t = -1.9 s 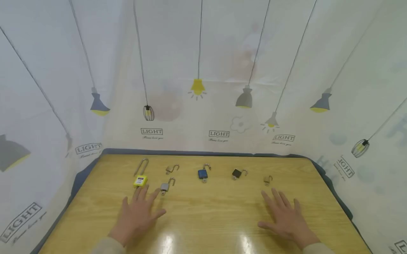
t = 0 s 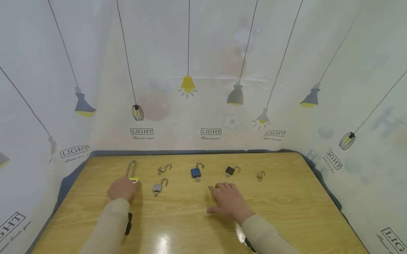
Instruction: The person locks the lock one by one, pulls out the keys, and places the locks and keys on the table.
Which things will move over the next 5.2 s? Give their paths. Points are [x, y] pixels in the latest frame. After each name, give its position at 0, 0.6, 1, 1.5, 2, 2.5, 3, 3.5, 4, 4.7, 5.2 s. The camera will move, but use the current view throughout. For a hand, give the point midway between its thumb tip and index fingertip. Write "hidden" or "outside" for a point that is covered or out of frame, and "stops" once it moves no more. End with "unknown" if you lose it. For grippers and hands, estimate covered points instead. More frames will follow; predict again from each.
yellow long-shackle padlock: [133, 179] [137, 182] [144, 179] [181, 189] [198, 196] [202, 198] [204, 198] [204, 196] stops
larger metal key: hidden [137, 193] [145, 192] [162, 198] [181, 205] [201, 212] [203, 215] [204, 212] [203, 212] [204, 210] [204, 208]
left hand: [138, 185] [137, 183] [147, 179] [181, 188] [199, 196] [202, 197] [204, 197] [204, 195] stops
right hand: [208, 195] [210, 194] [209, 194] [208, 186] [204, 173] [205, 172] [207, 171] [206, 174] [207, 174] [206, 206] [203, 205]

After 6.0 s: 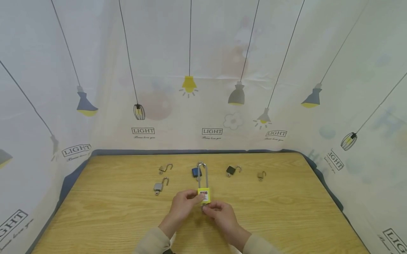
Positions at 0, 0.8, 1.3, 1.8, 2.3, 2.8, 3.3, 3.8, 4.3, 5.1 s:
yellow long-shackle padlock: [204, 192] [203, 192] [202, 193] [202, 192] [201, 189] [198, 191] [185, 200] [177, 207] [174, 209] [172, 209]
larger metal key: [203, 207] [202, 207] [202, 207] [202, 209] [202, 215] [205, 219] [206, 219] [202, 221] [200, 221] [197, 223]
left hand: [204, 190] [203, 191] [202, 190] [202, 190] [200, 187] [197, 189] [186, 199] [177, 206] [175, 208] [172, 207]
right hand: [204, 204] [204, 204] [203, 204] [203, 206] [204, 215] [207, 217] [207, 218] [204, 219] [201, 220] [199, 220]

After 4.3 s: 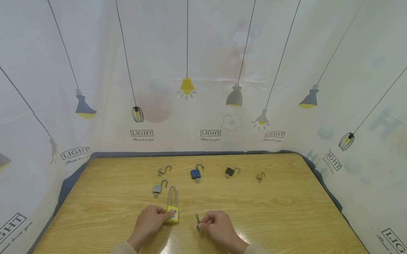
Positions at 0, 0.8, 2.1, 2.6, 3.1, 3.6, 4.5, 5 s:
larger metal key: [198, 223] [196, 224] [174, 235] [168, 235] stops
left hand: [174, 210] [171, 209] [159, 198] [155, 197] [154, 197] [154, 197] [158, 184] [160, 188]
right hand: [200, 222] [198, 222] [178, 231] [171, 232] [172, 230] [174, 230] [204, 203] [222, 194]

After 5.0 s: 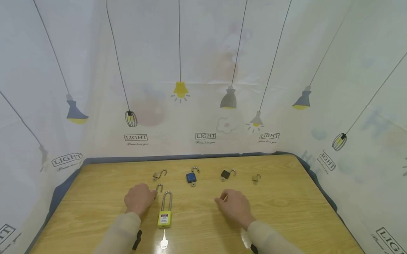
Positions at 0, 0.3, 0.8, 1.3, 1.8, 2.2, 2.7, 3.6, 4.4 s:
silver padlock: [156, 192] [156, 192] [156, 192] [155, 193] [154, 193] [154, 189] [179, 192] [200, 201] [200, 199]
small silver key: hidden hidden hidden [152, 201] [152, 201] [153, 197] [176, 200] [198, 209] [200, 208]
left hand: [155, 193] [156, 193] [156, 193] [155, 193] [155, 194] [157, 190] [181, 190] [202, 198] [202, 197]
right hand: [217, 197] [222, 195] [223, 196] [222, 196] [221, 197] [220, 197] [215, 194] [203, 186] [200, 181]

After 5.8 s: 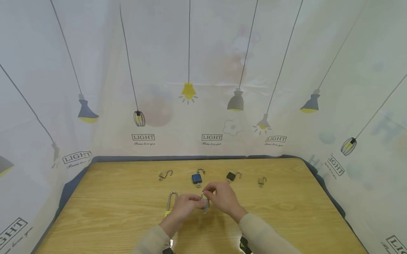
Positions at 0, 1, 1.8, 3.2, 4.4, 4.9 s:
silver padlock: [205, 202] [203, 202] [203, 202] [203, 201] [200, 201] [193, 205]
small silver key: [205, 211] [205, 211] [203, 211] [204, 211] [202, 216] [203, 219]
left hand: [206, 198] [204, 196] [204, 197] [204, 197] [201, 196] [193, 201]
right hand: [204, 190] [205, 208] [204, 207] [203, 206] [202, 216] [203, 219]

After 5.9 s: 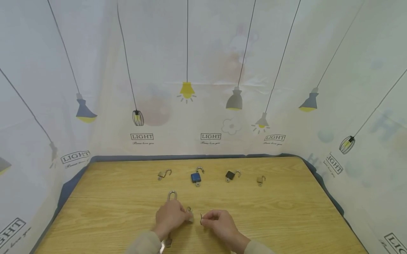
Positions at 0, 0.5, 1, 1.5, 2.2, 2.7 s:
small silver key: [202, 219] [200, 220] [193, 228] [187, 232] [187, 232] [186, 239]
left hand: [189, 215] [185, 215] [185, 208] [177, 205] [174, 202] [172, 201]
right hand: [202, 216] [200, 219] [196, 228] [191, 232] stops

